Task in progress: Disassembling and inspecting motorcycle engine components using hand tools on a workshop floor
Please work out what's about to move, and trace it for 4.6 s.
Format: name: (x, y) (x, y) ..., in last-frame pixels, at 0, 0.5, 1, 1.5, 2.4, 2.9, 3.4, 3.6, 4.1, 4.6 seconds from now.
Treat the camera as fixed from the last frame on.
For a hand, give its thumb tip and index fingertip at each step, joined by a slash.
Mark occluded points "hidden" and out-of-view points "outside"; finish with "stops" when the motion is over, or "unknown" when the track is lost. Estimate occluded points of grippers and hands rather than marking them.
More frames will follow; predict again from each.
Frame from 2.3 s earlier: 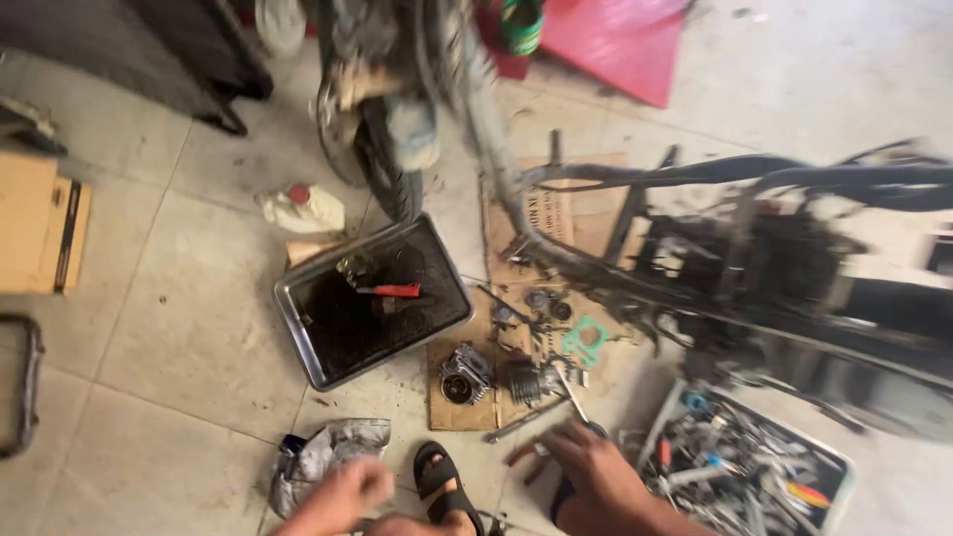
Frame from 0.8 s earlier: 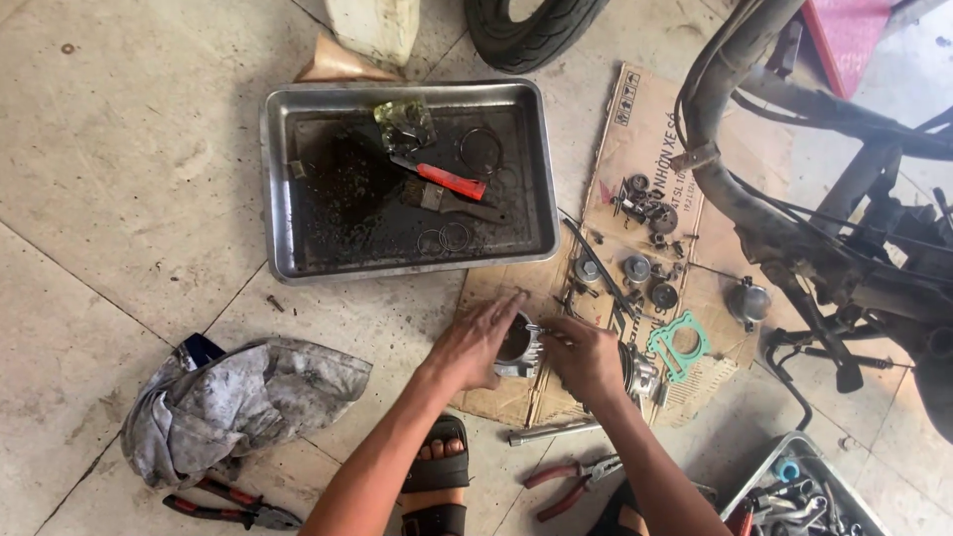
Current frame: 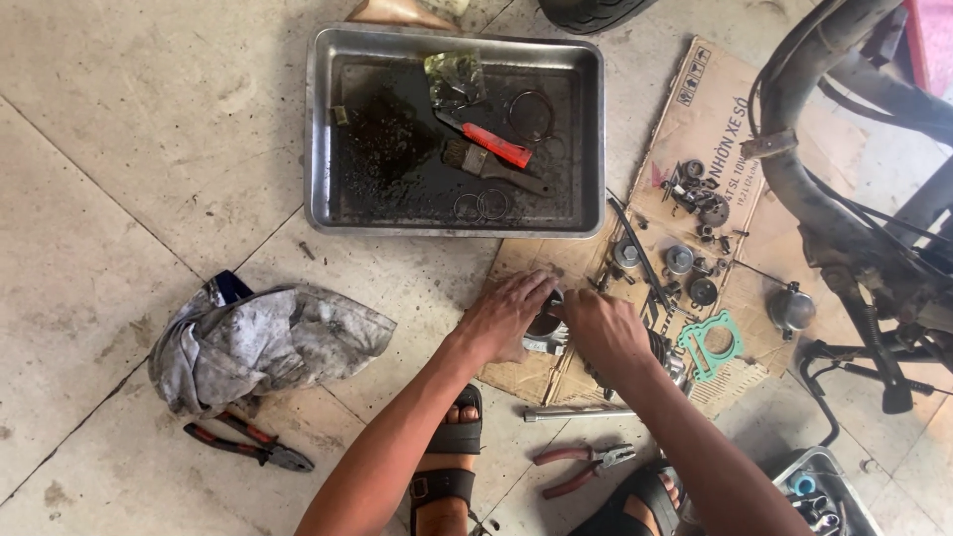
grey metal cylinder head: (546, 320) (546, 320) (544, 321) (546, 299) (540, 288) (538, 290) (546, 306) (544, 308) (521, 329) (537, 305)
left hand: (517, 352)/(552, 284) (517, 348)/(552, 283) (518, 318)/(563, 283) (557, 337)/(518, 288) (488, 302)/(479, 289) (522, 323)/(516, 316) (514, 315)/(510, 304) (509, 315)/(510, 305) (497, 331)/(498, 322) (506, 325)/(508, 316)
right hand: (569, 307)/(580, 315) (573, 301)/(578, 305) (557, 317)/(579, 319) (582, 318)/(598, 327) (554, 342)/(565, 338) (540, 334)/(562, 338) (532, 328)/(561, 338) (539, 340)/(553, 336) (516, 362)/(522, 358) (540, 327)/(566, 333)

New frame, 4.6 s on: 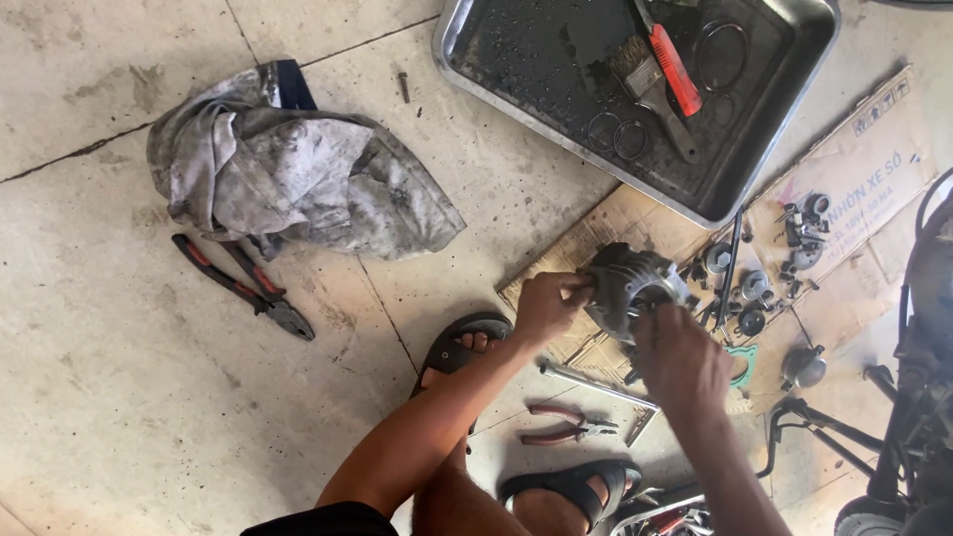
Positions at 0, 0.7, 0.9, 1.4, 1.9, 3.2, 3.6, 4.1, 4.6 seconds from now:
grey metal cylinder head: (633, 292) (676, 299) (671, 291) (646, 297) (644, 295) (671, 306) (689, 311) (687, 308) (691, 318)
red-handled pliers: (572, 426) (572, 426) (572, 426) (565, 428) (581, 446) (695, 358) (710, 363) (716, 382) (762, 427)
left hand: (592, 296)/(595, 288) (628, 307)/(628, 294) (622, 307)/(622, 293) (599, 309)/(600, 293) (602, 304)/(603, 294) (620, 316)/(616, 307) (633, 318)/(630, 306) stops
right hand: (642, 316)/(661, 335) (701, 355)/(695, 366) (641, 408)/(630, 419) (559, 416)/(544, 424) (587, 443)/(564, 442) (686, 407)/(714, 374) (697, 406)/(732, 384) (708, 416)/(734, 403) (706, 440)/(730, 425)

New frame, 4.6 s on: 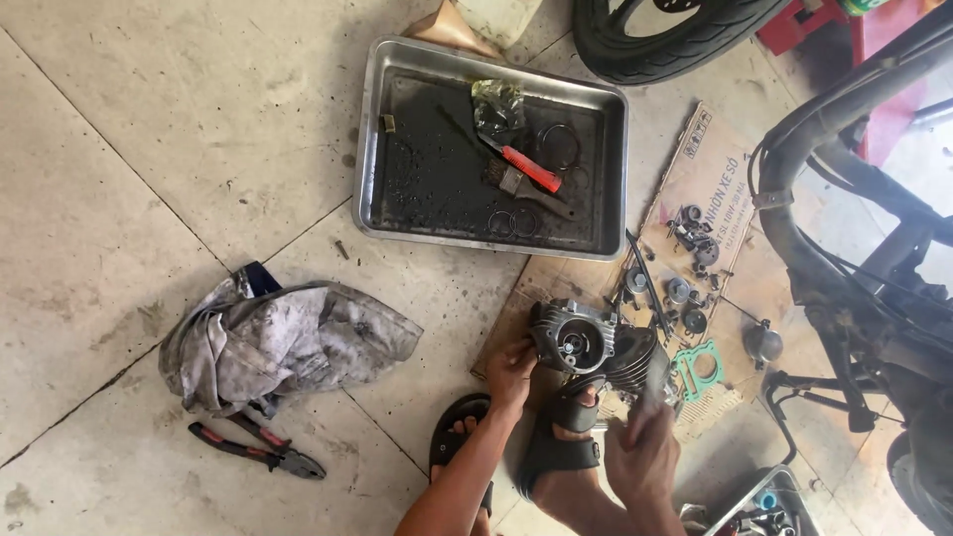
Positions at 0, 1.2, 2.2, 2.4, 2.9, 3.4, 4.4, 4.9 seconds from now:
grey metal cylinder head: (572, 337) (587, 351) stops
red-handled pliers: (648, 402) (678, 415) outside (780, 497) outside (811, 488) (683, 436) (644, 470)
T-handle socket wrench: (596, 413) (596, 413) (534, 380) (533, 392) (536, 466) (411, 327) (429, 312) (427, 354)
left hand: (536, 354)/(535, 342) (517, 369)/(512, 358) (549, 413)/(557, 416) (564, 420)/(578, 404) (706, 534)/(712, 491) (581, 375)/(579, 364) (561, 372)/(534, 376) (562, 415)/(575, 405)
right hand: (611, 432)/(622, 412) (683, 428)/(654, 423) outside/(777, 534) (777, 535)/(721, 506) outside (783, 514)/(740, 490) (660, 453)/(700, 432) (629, 484)/(655, 469)

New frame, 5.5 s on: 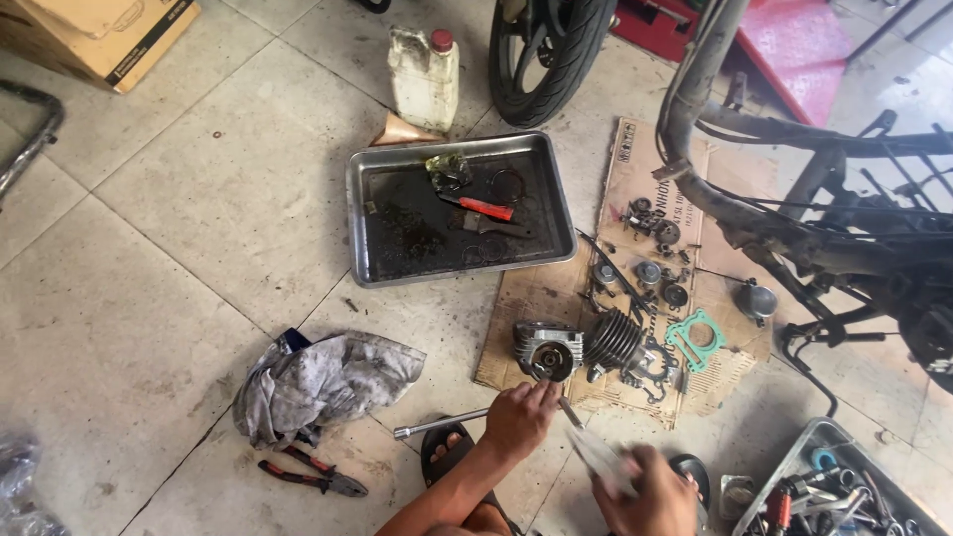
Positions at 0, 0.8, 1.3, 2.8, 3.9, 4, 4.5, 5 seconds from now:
grey metal cylinder head: (548, 351) (548, 351) (548, 351) (548, 351) (518, 318) (517, 320) (524, 328) (528, 333)
red-handled pliers: (612, 471) (595, 454) (586, 445) (545, 445) stops
T-handle socket wrench: (485, 412) (489, 420) (486, 419) (404, 401) (399, 373) (399, 373) (401, 377) (434, 376)
left hand: (550, 393)/(552, 381) (553, 398)/(553, 382) (553, 402)/(553, 386) (449, 384)/(466, 357) (495, 348)/(498, 342) (493, 350)/(496, 344) (464, 364)/(464, 353) (460, 383)/(465, 374)
right hand: (598, 470)/(626, 461) (620, 508)/(640, 514) (597, 485)/(620, 468) (546, 385)/(556, 386) (533, 356)/(536, 356) (528, 356)/(530, 357) (527, 357)/(529, 354) (524, 369)/(510, 353)

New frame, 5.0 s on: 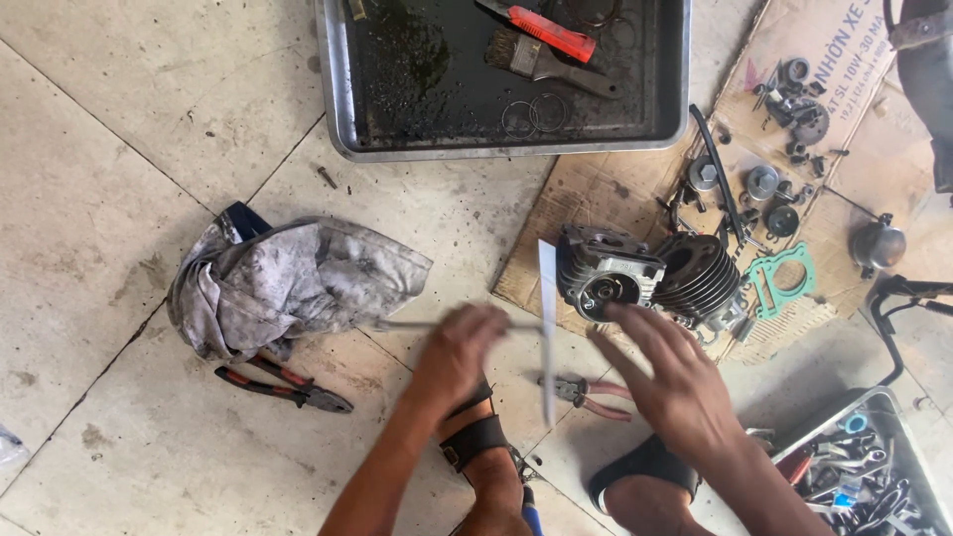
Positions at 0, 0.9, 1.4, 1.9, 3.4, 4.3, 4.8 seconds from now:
grey metal cylinder head: (608, 274) (608, 274) (608, 274) (608, 274) (620, 291) (597, 297) (579, 275)
T-handle socket wrench: (469, 328) (620, 412) (677, 441) (676, 471) (423, 291) (413, 298) (413, 298)
left hand: (497, 334)/(505, 323) (674, 470)/(642, 456) (720, 465)/(691, 449) (720, 471)/(682, 472) (484, 266)/(470, 273) (573, 338)/(614, 268) (567, 322)/(577, 230)
right hand: (610, 364)/(596, 339) (678, 502)/(676, 472) (749, 516)/(766, 494) unknown

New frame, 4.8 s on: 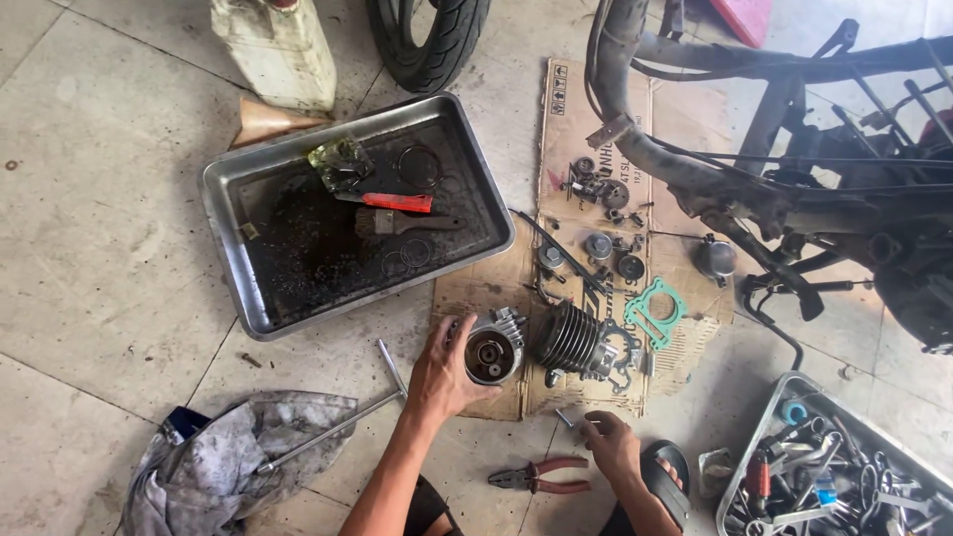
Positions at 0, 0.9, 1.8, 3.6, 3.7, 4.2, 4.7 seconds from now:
grey metal cylinder head: (490, 348) (479, 388) (484, 357) hidden hidden hidden hidden
left hand: (496, 393)/(471, 313) (427, 374)/(458, 366) (466, 397)/(460, 332) outside outside outside outside
right hand: (586, 429)/(586, 421) (530, 428)/(526, 420) (511, 373)/(502, 357) unknown

